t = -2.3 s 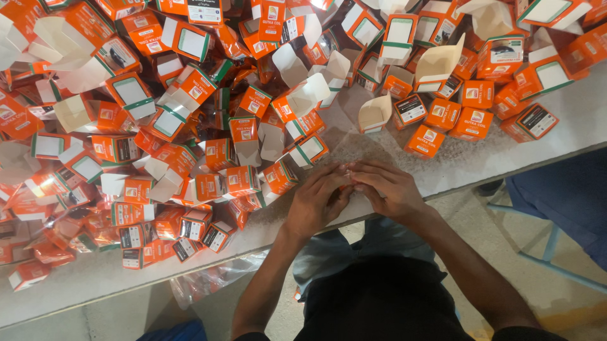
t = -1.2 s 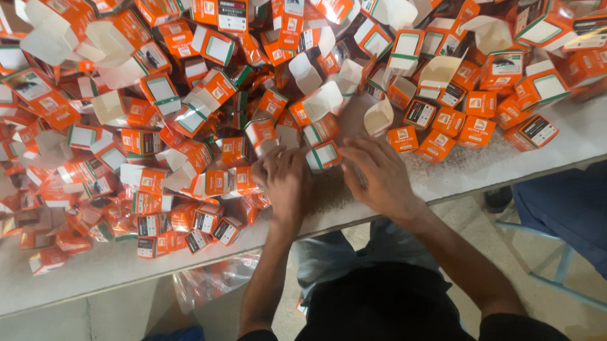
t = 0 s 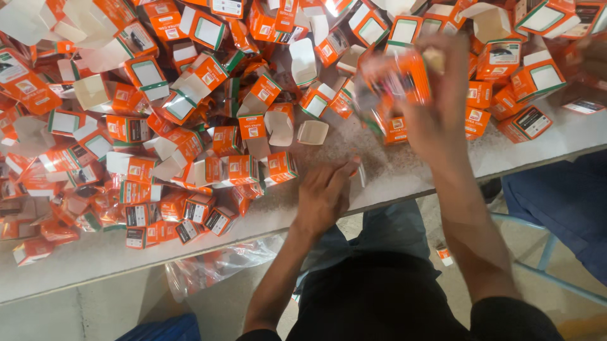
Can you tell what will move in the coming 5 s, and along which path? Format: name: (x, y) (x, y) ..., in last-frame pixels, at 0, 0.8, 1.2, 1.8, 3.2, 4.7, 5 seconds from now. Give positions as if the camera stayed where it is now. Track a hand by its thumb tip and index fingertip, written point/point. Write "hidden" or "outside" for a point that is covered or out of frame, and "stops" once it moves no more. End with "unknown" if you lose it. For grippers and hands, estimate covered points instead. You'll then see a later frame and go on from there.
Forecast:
small orange carton: (355, 175) (359, 172) (352, 170) (352, 172) (352, 157) (345, 159) (344, 160)
orange plastic packet: (394, 81) (364, 178) (355, 179) (355, 175) (355, 156) hidden hidden
left hand: (339, 184)/(350, 162) (366, 191)/(356, 147) (360, 185)/(356, 151) (361, 188)/(353, 153) (361, 173)/(334, 150) (341, 177)/(341, 166) (341, 178)/(340, 172)
right hand: (402, 98)/(419, 56) (374, 178)/(371, 161) (360, 198)/(358, 166) (368, 193)/(360, 165) (354, 182)/(365, 138) (352, 170)/(351, 160) (351, 182)/(348, 170)

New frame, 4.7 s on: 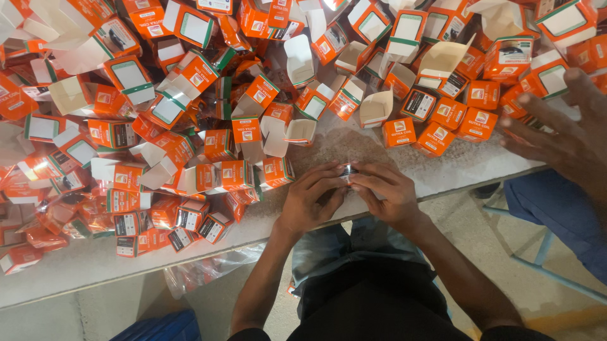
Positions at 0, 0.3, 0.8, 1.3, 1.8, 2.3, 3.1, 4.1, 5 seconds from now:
small orange carton: (347, 173) (345, 175) (418, 154) (411, 149) (404, 143) (397, 138) stops
small orange carton: (301, 131) (301, 131) (306, 135) (329, 174) (331, 172) (345, 172) (352, 171) (345, 167) (344, 162)
orange plastic packet: hidden hidden hidden hidden hidden (375, 91) (355, 177) (346, 170) hidden
left hand: (343, 193)/(343, 182) (343, 194)/(341, 188) (317, 151)/(295, 127) (351, 180)/(309, 149) (345, 185)/(316, 154) (352, 189)/(330, 157) (350, 196)/(339, 159) (352, 190)/(334, 156) (338, 187)/(339, 169)
right hand: (355, 185)/(353, 176) (354, 198)/(350, 186) (416, 169)/(423, 159) (339, 129)/(340, 113) (268, 68)/(258, 61) (389, 89)/(405, 30) (362, 191)/(350, 170) (345, 206)/(349, 160) (344, 189)/(344, 170)

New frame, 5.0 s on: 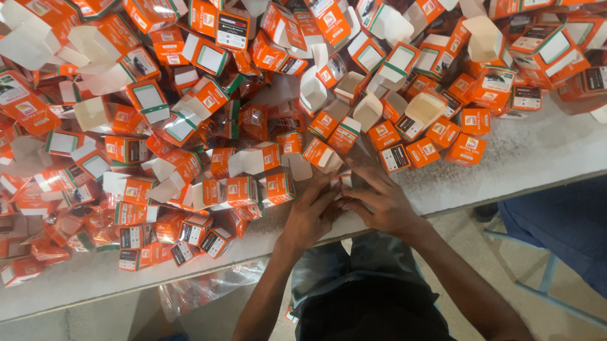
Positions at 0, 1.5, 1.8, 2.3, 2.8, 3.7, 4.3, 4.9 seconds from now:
small orange carton: (384, 134) (384, 134) (384, 134) (384, 136) (403, 92) hidden hidden hidden
small orange carton: (395, 158) (395, 158) (395, 158) (434, 143) hidden hidden hidden hidden
small orange carton: (343, 182) (346, 197) (357, 196) (403, 157) (438, 133) (490, 108) stops
small orange carton: (422, 152) (422, 152) (422, 152) (422, 152) (488, 139) hidden hidden hidden
small orange carton: (466, 150) (466, 150) (466, 150) (466, 150) (526, 139) hidden hidden hidden
small orange carton: (443, 132) (443, 132) (443, 132) (443, 132) (466, 112) hidden hidden hidden
small orange carton: (475, 121) (475, 121) (475, 121) (475, 121) (493, 116) hidden hidden hidden
left hand: (338, 206)/(339, 189) (346, 213)/(339, 209) (333, 202)/(343, 184) (385, 205)/(394, 147) (419, 164)/(432, 109) (451, 119)/(458, 69) (335, 135)/(308, 93) (333, 153)/(325, 111)
right hand: (343, 207)/(344, 189) (358, 212)/(351, 207) (360, 212)/(364, 197) (396, 182)/(410, 158) (420, 147)/(483, 118) (456, 114)/(571, 68) (321, 118)/(365, 57) (373, 120)/(406, 82)

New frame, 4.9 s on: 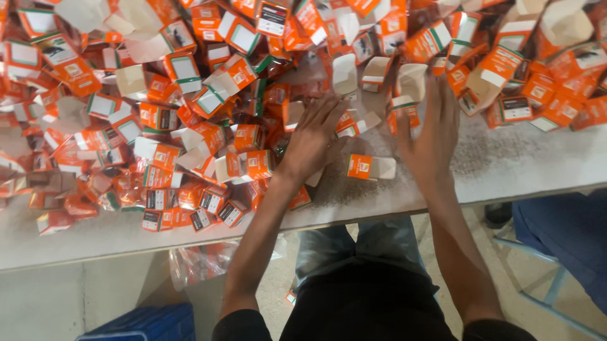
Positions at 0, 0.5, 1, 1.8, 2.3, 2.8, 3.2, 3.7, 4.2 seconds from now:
small orange carton: hidden hidden (408, 214) hidden hidden hidden hidden (379, 248) hidden
small orange carton: (366, 168) (386, 143) (442, 132) hidden hidden hidden hidden hidden hidden
left hand: (351, 138)/(348, 96) (364, 176)/(337, 134) (391, 231)/(355, 167) (360, 182)/(320, 133) (356, 159)/(348, 100) (340, 13)/outside (365, 207)/(363, 203) (312, 176)/(290, 149) (308, 173)/(306, 154)
right hand: (393, 109)/(428, 73) (375, 160)/(367, 126) (432, 216)/(459, 182) (356, 175)/(397, 120) (357, 157)/(374, 86) (459, 23)/(506, 2) (340, 215)/(342, 212) (401, 245)/(391, 240) (362, 117)/(379, 81)

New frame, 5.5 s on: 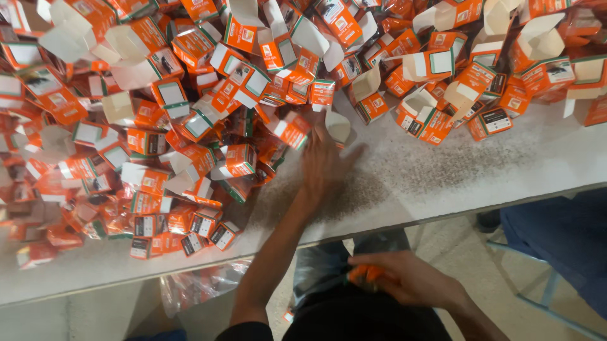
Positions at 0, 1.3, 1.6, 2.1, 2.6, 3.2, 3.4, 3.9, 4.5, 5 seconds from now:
small orange carton: (336, 126) (347, 163) (342, 164) (347, 163) (348, 179) (344, 178) (345, 179) (346, 178) (422, 153) (422, 153)
small orange carton: (292, 130) (292, 130) (292, 130) (292, 130) (292, 130) (292, 130) (292, 130) (292, 130) (297, 132) (300, 198)
orange plastic packet: (368, 276) (339, 163) (336, 170) hidden hidden hidden hidden hidden hidden hidden
left hand: (360, 147)/(321, 109) (354, 183)/(342, 159) (343, 184)/(328, 155) (345, 187)/(344, 163) (341, 188)/(337, 179) (345, 195)/(339, 186) (342, 200)/(338, 187) (338, 200)/(341, 186) (310, 149)/(287, 126) (309, 205)/(301, 192)
right hand: (375, 279)/(362, 266) (336, 202)/(348, 162) (339, 197)/(344, 158) (354, 188)/(349, 162) (358, 185)/(363, 181) (354, 186)/(349, 177) (356, 189)/(350, 179) (356, 193)/(351, 183) (366, 164)/(371, 142) (287, 112)/(281, 100)

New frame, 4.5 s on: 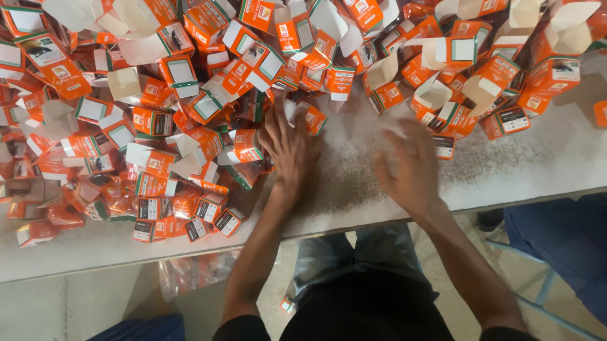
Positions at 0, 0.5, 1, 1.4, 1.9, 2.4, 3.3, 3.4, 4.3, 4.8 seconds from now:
small orange carton: (308, 118) (308, 187) (339, 167) (340, 167) (339, 166) (340, 176) (343, 177) (345, 179) (347, 188) (344, 184)
orange plastic packet: hidden hidden (372, 174) (343, 179) (339, 174) (340, 176) (342, 180) (344, 182) hidden hidden
left hand: (322, 137)/(300, 111) (318, 194)/(311, 180) (345, 188)/(336, 148) (344, 195)/(336, 148) (344, 195)/(339, 152) (349, 201)/(344, 159) (344, 197)/(331, 173) (340, 196)/(335, 175) (339, 200)/(337, 196) (340, 202)/(339, 191)
right hand: (380, 155)/(388, 132) (299, 96)/(294, 83) (382, 175)/(389, 156) (342, 202)/(347, 170) (339, 187)/(345, 173) (343, 185)/(348, 182) (346, 198)/(359, 164) (349, 195)/(358, 168) (356, 198)/(364, 197) (352, 198)/(348, 186)

